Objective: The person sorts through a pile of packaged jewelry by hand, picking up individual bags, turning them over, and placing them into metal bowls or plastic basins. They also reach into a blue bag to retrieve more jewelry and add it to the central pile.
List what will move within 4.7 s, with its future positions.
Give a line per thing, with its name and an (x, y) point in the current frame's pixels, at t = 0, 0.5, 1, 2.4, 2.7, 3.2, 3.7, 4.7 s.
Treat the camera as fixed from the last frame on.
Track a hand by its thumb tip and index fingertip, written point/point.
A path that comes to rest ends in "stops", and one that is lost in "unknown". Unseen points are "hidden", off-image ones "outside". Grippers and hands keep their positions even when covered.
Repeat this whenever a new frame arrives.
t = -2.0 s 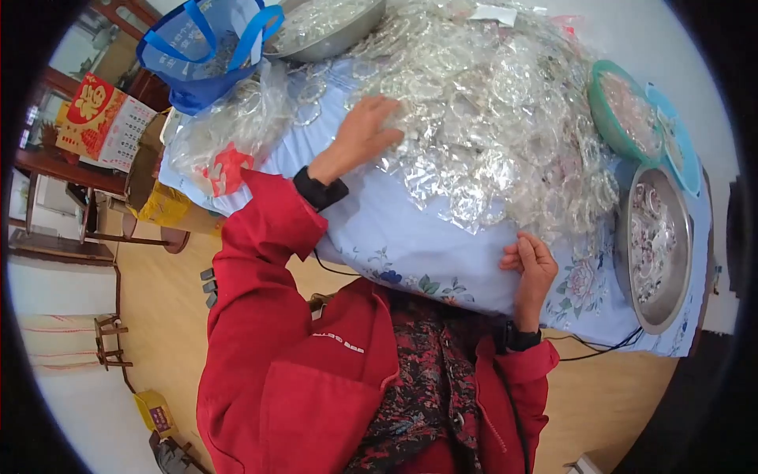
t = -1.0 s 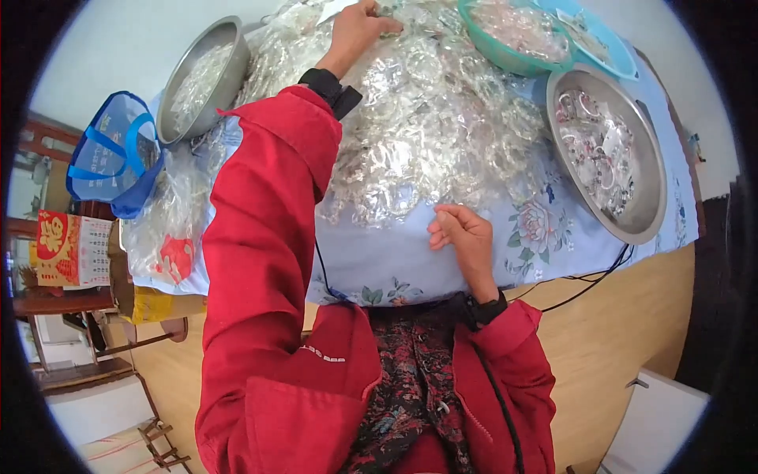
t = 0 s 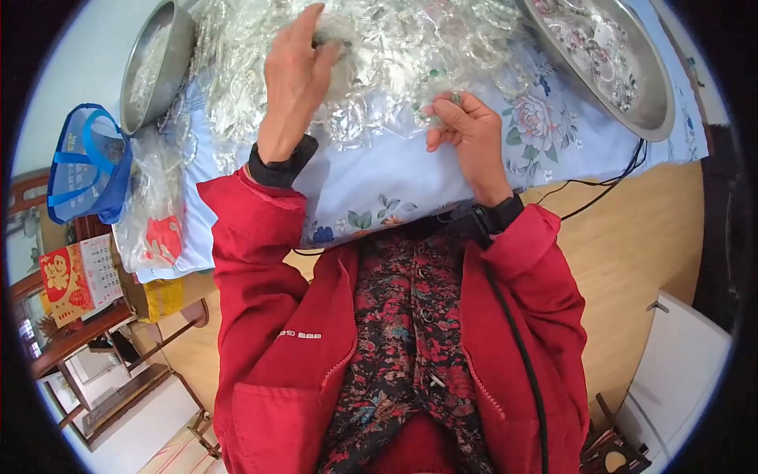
bagged bracelet with green beads: (436, 104) (420, 90) (405, 97) (414, 102) (411, 108) (409, 107) (406, 127) (412, 116)
bagged jewelry with dark olive beads: (332, 45) (319, 87) stops
left hand: (347, 49)/(345, 33) (396, 83)/(406, 85) (389, 87)/(399, 93) (391, 83)/(403, 86) (397, 88)/(404, 84) (392, 89)/(396, 82) (389, 103)/(393, 102) (384, 96)/(385, 102)
right hand: (444, 102)/(434, 101) (442, 102)/(429, 99) (435, 110)/(427, 107) (448, 105)/(435, 107) (440, 111)/(431, 115) (440, 109)/(432, 115) (432, 121)/(428, 127) (435, 118)/(427, 119)

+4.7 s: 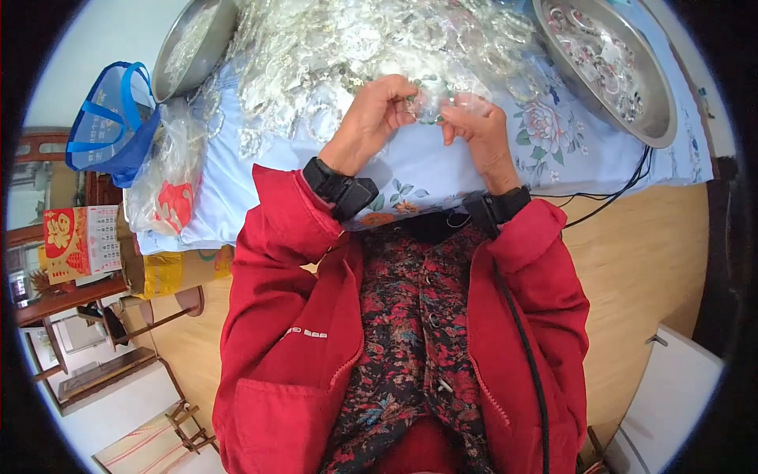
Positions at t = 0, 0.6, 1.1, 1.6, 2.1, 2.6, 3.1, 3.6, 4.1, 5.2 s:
bagged bracelet with green beads: (431, 104) (437, 107) (426, 107) (425, 73) outside hidden hidden hidden hidden hidden
bagged jewelry with dark olive beads: (351, 73) (351, 73) (351, 73) (351, 73) (351, 73) (351, 73) (340, 89) (357, 82) (402, 58) (429, 101)
left hand: (408, 84)/(409, 90) (415, 91)/(417, 96) (405, 93)/(410, 98) (396, 49)/(400, 59) outside (395, 14)/(396, 15) (335, 92)/(337, 72) (342, 90)/(346, 88) (393, 62)/(395, 64) (418, 92)/(423, 96)
right hand: (452, 106)/(444, 109) (459, 103)/(452, 106) (450, 103)/(443, 108) (463, 93)/(450, 101) (465, 91)/(451, 99) (460, 94)/(447, 92) (455, 94)/(446, 86) (452, 100)/(441, 93) (446, 103)/(438, 94) (454, 101)/(447, 100)

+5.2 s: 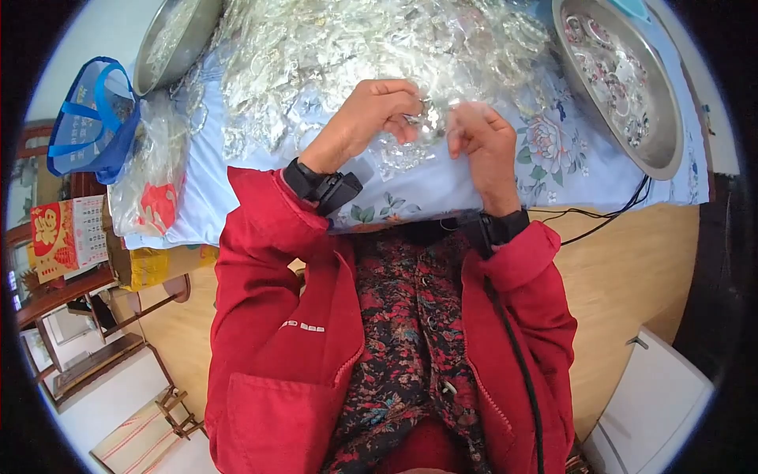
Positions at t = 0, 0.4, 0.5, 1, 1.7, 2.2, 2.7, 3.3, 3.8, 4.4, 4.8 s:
bagged jewelry with dark olive beads: (429, 114) (434, 115) (434, 115) (440, 113) (486, 80) (518, 40) (542, 54) (462, 69) (423, 87) (416, 106) (466, 76)
left hand: (417, 104)/(423, 108) (419, 101)/(425, 103) (419, 102)/(425, 103) (423, 99)/(431, 101) (417, 101)/(431, 108) (414, 106)/(429, 111) (416, 105)/(431, 111) (406, 91)/(430, 97) (412, 95)/(420, 97) (406, 108)/(409, 105) (412, 97)/(427, 96)
right hand: (457, 117)/(449, 114) (454, 117)/(446, 115) (453, 118)/(445, 115) (453, 121)/(449, 114) (502, 96)/(500, 94) (540, 71)/(539, 62) (562, 75)/(558, 70) (501, 68)/(496, 53) (456, 83)/(448, 71) (444, 95)/(443, 81) (507, 59)/(502, 66)

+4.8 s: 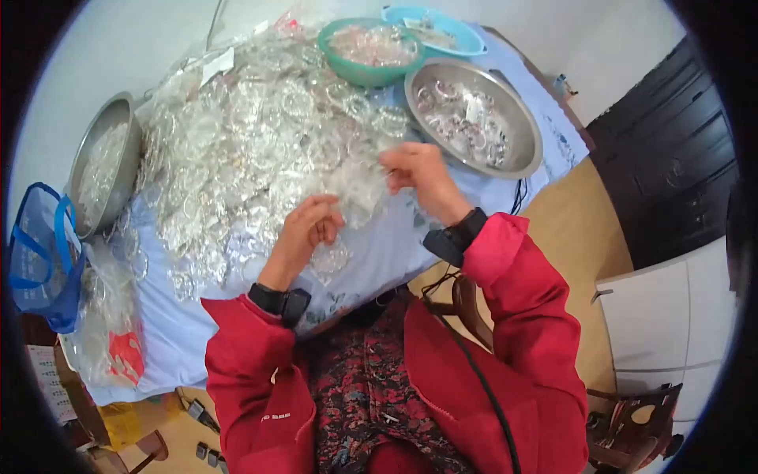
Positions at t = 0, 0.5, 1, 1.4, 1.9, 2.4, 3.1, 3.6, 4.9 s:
bagged jewelry with dark olive beads: (361, 184) (410, 31) hidden hidden hidden hidden hidden hidden hidden
bagged ornate silver bracelet: (330, 258) (330, 258) (330, 258) (330, 258) (323, 246) (318, 146) hidden hidden hidden
bagged silver bangle: hidden hidden hidden hidden hidden (257, 279) (259, 278) (295, 259) (301, 248)
left hand: (326, 211)/(336, 207) (327, 214)/(336, 208) (305, 204)/(313, 195) (288, 251)/(290, 236) (273, 249)/(271, 221) (247, 182)/(241, 174) (249, 280)/(247, 257) (275, 253)/(282, 257) (162, 290)/(151, 280)
right hand: (384, 160)/(382, 165) (417, 53)/(410, 55) (355, 179)/(350, 177) (338, 264)/(326, 232) (329, 258)/(327, 224) (336, 162)/(340, 142) (312, 273)/(303, 259) (312, 262)/(303, 255) (320, 254)/(314, 253)

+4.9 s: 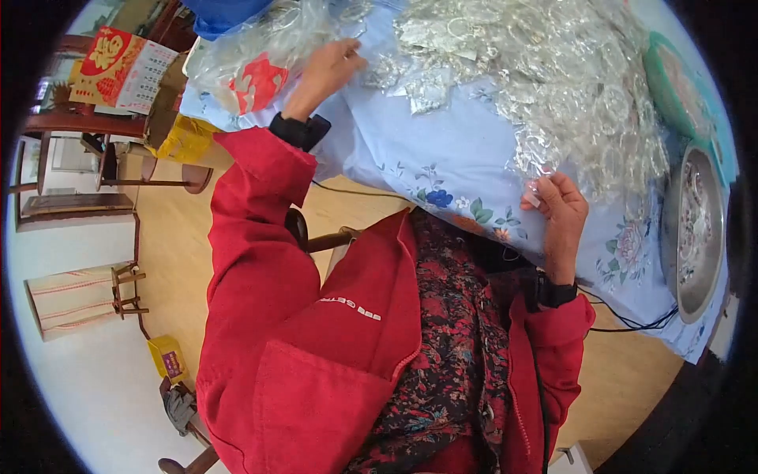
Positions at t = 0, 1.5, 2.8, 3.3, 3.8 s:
bagged shiny silver bracelet: (381, 71) (497, 96) hidden hidden hidden
left hand: (362, 59)/(357, 45) (497, 101)/(496, 99) outside (413, 38)/(411, 24) (407, 15)/(417, 18)

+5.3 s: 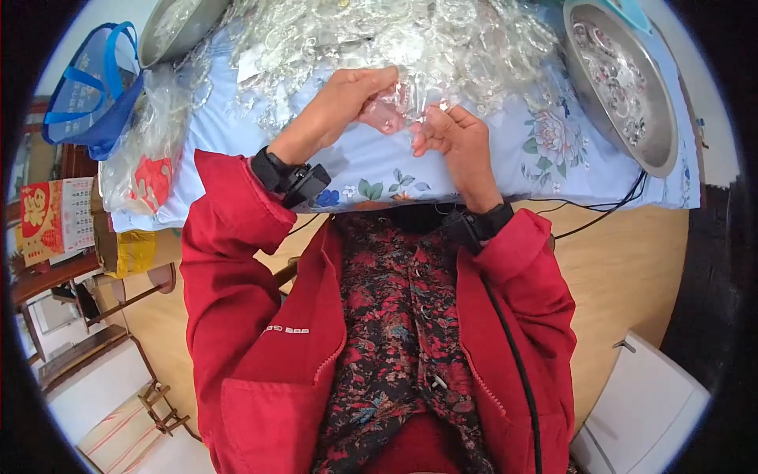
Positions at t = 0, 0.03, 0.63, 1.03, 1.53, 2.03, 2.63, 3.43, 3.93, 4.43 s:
silver bangle in clear pouch: (406, 101) (408, 100) (291, 30) hidden hidden hidden hidden hidden hidden hidden
bagged thin silver bangle: hidden hidden hidden hidden (274, 40) (230, 52) (198, 61) (135, 123) hidden hidden
left hand: (397, 80)/(404, 91) (397, 82)/(404, 93) (274, 25)/(290, 27) (178, 25)/(190, 20) (266, 41)/(260, 35) (219, 63)/(213, 54) (186, 73)/(180, 74) (118, 136)/(121, 130) (147, 120)/(141, 111) (201, 82)/(197, 81)

